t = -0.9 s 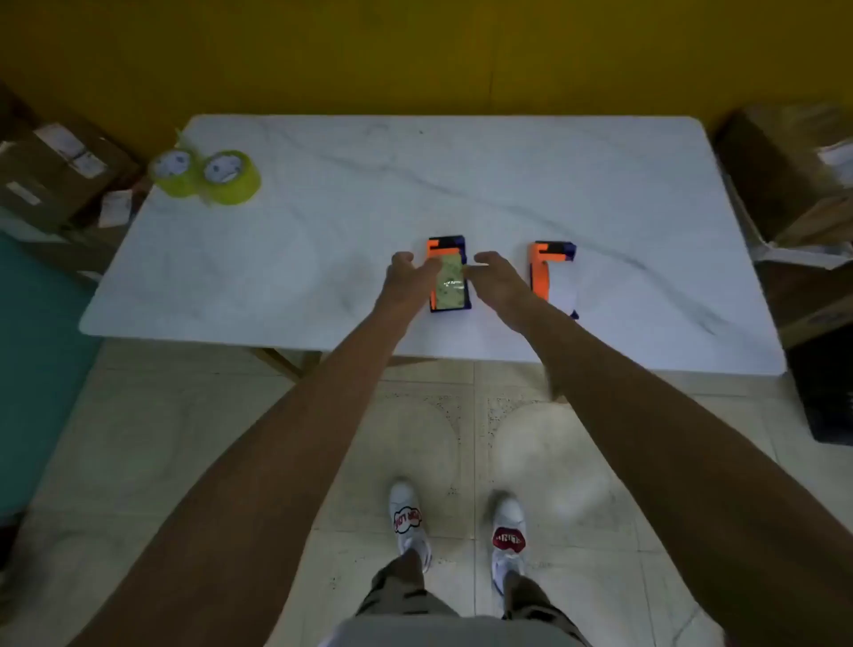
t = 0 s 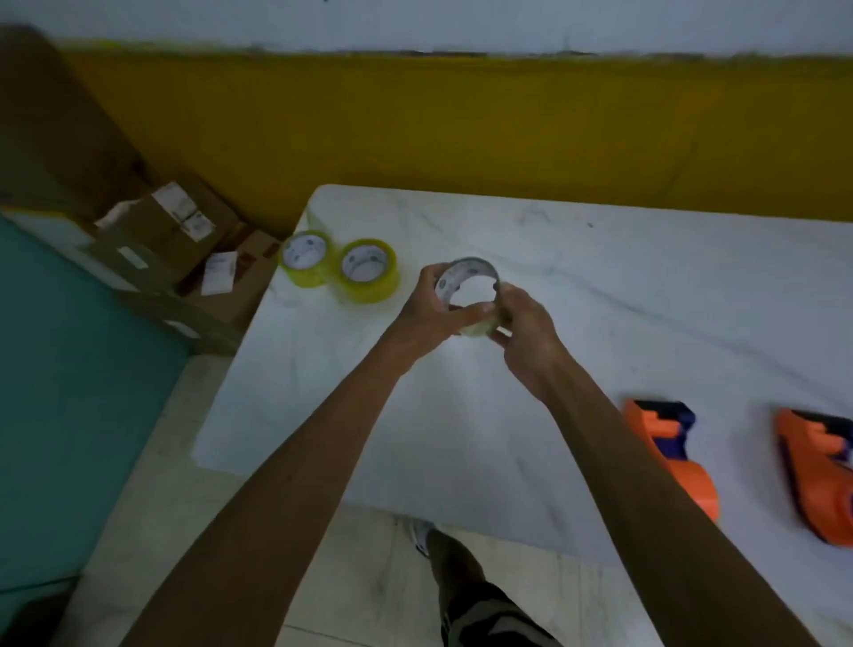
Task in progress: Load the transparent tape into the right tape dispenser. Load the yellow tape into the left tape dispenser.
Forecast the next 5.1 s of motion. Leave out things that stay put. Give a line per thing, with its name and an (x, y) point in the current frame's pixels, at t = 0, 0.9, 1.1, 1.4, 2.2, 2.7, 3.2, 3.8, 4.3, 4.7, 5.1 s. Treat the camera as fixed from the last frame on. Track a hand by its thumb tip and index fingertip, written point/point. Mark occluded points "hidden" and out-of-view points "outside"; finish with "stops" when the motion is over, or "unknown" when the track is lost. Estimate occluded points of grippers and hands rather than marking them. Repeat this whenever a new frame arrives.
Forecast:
thin transparent tape roll: (468, 296) (445, 274) stops
yellow tape roll: (365, 269) (371, 269) (385, 285) (512, 340) (753, 480) (679, 477) (687, 481) (687, 471) (708, 410) (661, 428) (653, 423)
orange and blue tape dispenser: (673, 456) (673, 456) (673, 456) (673, 456) (673, 456) (673, 456) (668, 454) (671, 448) (696, 408) (644, 418) (632, 413)
left hand: (496, 295)/(466, 281) (363, 267)/(357, 277) (363, 248)/(374, 255) (504, 308)/(514, 318) (701, 477)/(681, 500) (716, 439)/(698, 457) (741, 497)/(703, 471) (727, 486)/(713, 479) (754, 429)/(745, 414) (701, 436)/(693, 432) (667, 417)/(622, 403)
right hand: (506, 288)/(484, 295) (444, 278)/(451, 276) (418, 287)/(404, 289) (510, 384)/(503, 368) (790, 477)/(760, 485) (716, 455)/(694, 472) (703, 417)/(703, 409) (720, 336)/(731, 328) (685, 393)/(673, 396) (670, 446)/(652, 439) outside/(829, 451)

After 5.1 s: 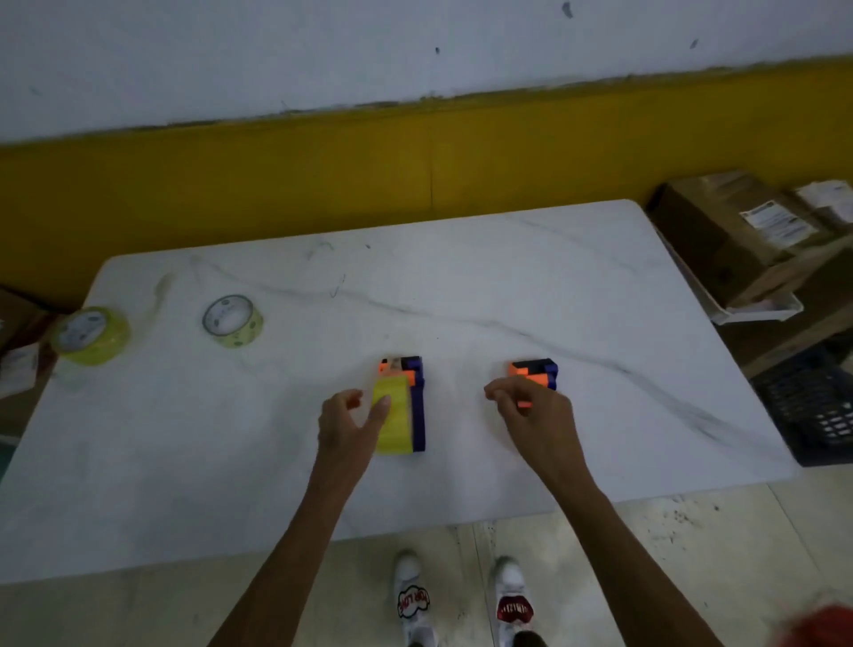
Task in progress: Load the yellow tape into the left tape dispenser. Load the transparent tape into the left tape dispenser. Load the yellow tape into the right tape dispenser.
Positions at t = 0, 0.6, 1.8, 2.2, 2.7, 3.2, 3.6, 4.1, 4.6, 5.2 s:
yellow tape roll: (89, 335) (89, 335) (89, 335) (89, 335) (97, 358) (324, 360) (557, 384) (604, 422) (573, 407) (564, 430)
whitish empty tape roll: (557, 416) (556, 410) (145, 332) (174, 322) stops
orange and blue tape dispenser: (533, 380) (533, 380) (533, 380) (533, 380) (533, 380) (533, 380) (533, 380) (533, 380) (549, 400) (545, 414)
left hand: (386, 399)/(365, 396) (551, 377)/(557, 400) (167, 342)/(139, 330) (151, 327)/(124, 306) (64, 327)/(88, 331) (306, 334)/(327, 324) (560, 387)/(570, 369) (567, 420)/(570, 421) (603, 413)/(577, 398) (583, 421)/(580, 427)
right hand: (502, 394)/(489, 392) (562, 430)/(572, 415) (222, 329)/(216, 331) (204, 322)/(198, 322) (137, 354)/(152, 333) (338, 322)/(333, 319) (560, 350)/(547, 345) (602, 379)/(590, 389) (579, 367)/(574, 372) (560, 311)/(554, 298)

